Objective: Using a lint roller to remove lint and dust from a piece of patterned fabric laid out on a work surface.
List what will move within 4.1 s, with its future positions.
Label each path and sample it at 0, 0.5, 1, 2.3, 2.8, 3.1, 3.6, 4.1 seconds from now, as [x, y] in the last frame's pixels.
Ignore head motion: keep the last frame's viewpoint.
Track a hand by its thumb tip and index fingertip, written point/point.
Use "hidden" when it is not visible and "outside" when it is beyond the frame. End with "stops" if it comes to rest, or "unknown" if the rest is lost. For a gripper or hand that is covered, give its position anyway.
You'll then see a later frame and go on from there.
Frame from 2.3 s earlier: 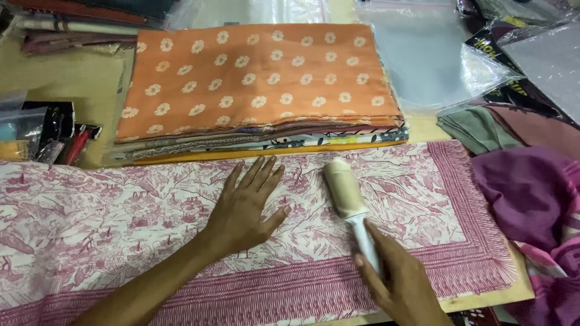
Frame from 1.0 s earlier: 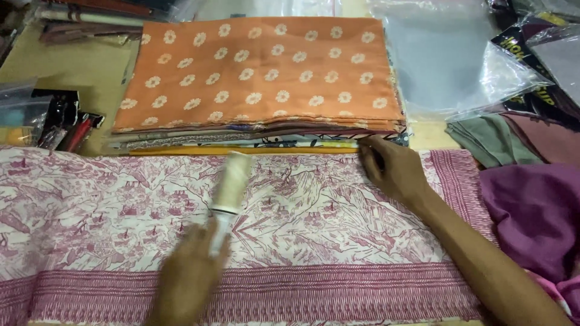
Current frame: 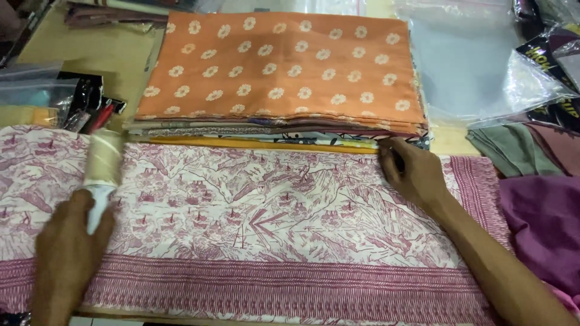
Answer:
lint roller with white handle: [102, 176] [113, 189] [205, 210] [160, 232] [168, 242] [84, 234] [70, 247] [121, 259]
left hand: [114, 212]/[97, 205] [119, 229]/[103, 233] [197, 254]/[195, 243] [157, 280]/[147, 280] [158, 291]/[149, 288] [94, 277]/[71, 266] [82, 286]/[61, 279] [122, 303]/[110, 304]

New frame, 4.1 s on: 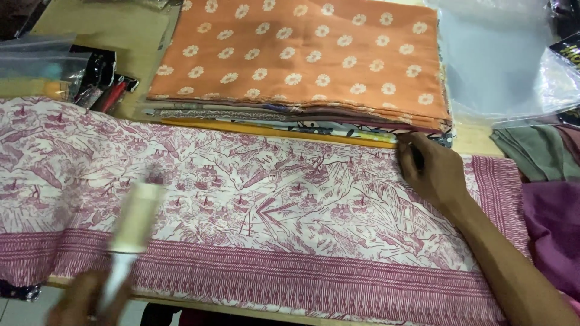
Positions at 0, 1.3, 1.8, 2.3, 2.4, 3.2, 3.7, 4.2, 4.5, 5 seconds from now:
lint roller with white handle: [130, 239] [122, 265] [142, 267] [239, 279] [265, 286] [253, 269] [116, 217] [186, 221] [114, 203] [92, 203]
left hand: [129, 282]/[117, 282] [95, 308]/[82, 310] [125, 319]/[112, 315] [208, 302]/[221, 317] [235, 318]/[238, 321] [227, 304]/[222, 297] [129, 257]/[108, 252] [181, 262]/[168, 242] [129, 245]/[109, 241] [113, 240]/[94, 237]

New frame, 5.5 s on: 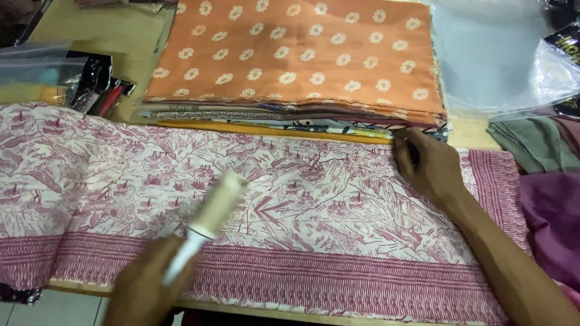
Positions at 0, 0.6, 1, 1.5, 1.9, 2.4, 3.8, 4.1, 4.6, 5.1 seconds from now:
lint roller with white handle: [208, 222] [249, 227] [111, 181] [156, 189] [213, 215] [115, 184] [118, 171] [258, 205] [167, 165] [116, 160]
left hand: [193, 266]/[187, 250] [227, 264]/[224, 244] [127, 215]/[110, 215] [157, 226]/[142, 221] [196, 255]/[186, 242] [125, 221]/[105, 219] [136, 202]/[120, 197] [234, 238]/[232, 214] [171, 201]/[154, 193] [127, 192]/[111, 187]
right hand: [400, 143]/[394, 136] [399, 142]/[394, 137] [398, 145]/[394, 137] [366, 186]/[354, 153] [358, 198]/[346, 157] stops

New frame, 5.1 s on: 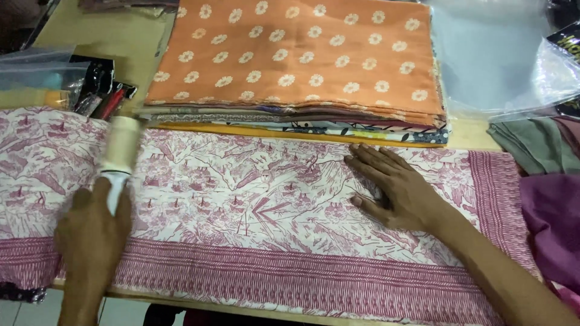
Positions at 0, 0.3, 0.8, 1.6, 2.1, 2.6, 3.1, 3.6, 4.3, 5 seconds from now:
lint roller with white handle: [118, 161] [216, 188] [115, 172] [231, 186] [132, 170] [229, 219] [159, 216] [90, 219] [112, 232] [140, 248]
left hand: [129, 193]/[112, 188] [208, 228]/[195, 208] [128, 204]/[114, 202] [232, 229]/[216, 212] [144, 198]/[128, 197] [212, 256]/[206, 243] [158, 261]/[143, 253] [105, 253]/[85, 249] [119, 272]/[98, 265] [133, 295]/[120, 279]

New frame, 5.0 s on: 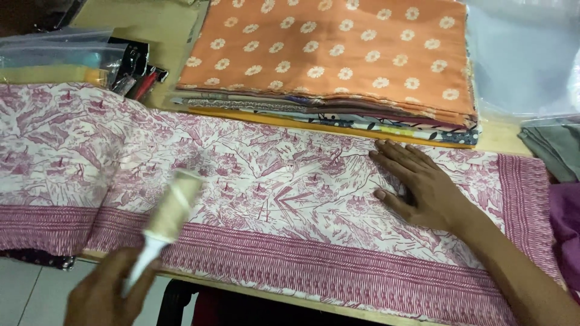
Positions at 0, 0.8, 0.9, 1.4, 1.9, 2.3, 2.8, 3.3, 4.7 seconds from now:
lint roller with white handle: [165, 226] [134, 239] [98, 233] [215, 254] [233, 253] [107, 228] [178, 203] [250, 189] [216, 201]
left hand: [156, 270]/[145, 253] [133, 278]/[121, 271] [114, 267]/[95, 264] [206, 292]/[197, 290] [219, 287]/[208, 274] [122, 262]/[101, 256] [176, 240]/[163, 223] [239, 230]/[232, 212] [204, 240]/[198, 226]

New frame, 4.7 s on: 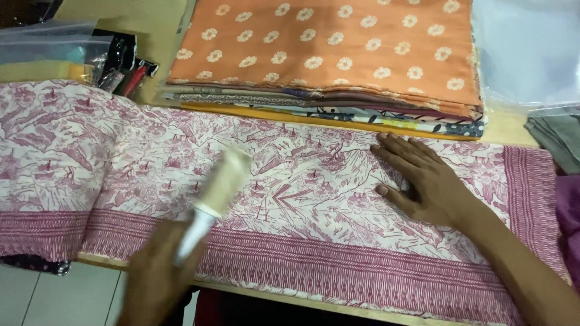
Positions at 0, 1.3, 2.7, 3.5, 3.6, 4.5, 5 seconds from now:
lint roller with white handle: [213, 201] [139, 181] [151, 187] [225, 234] [228, 239] [99, 235] [97, 236]
left hand: [202, 242]/[195, 228] [153, 220]/[135, 211] [159, 229]/[144, 218] [208, 272]/[196, 258] [214, 278]/[205, 264] [110, 274]/[89, 267] [110, 275]/[91, 268]

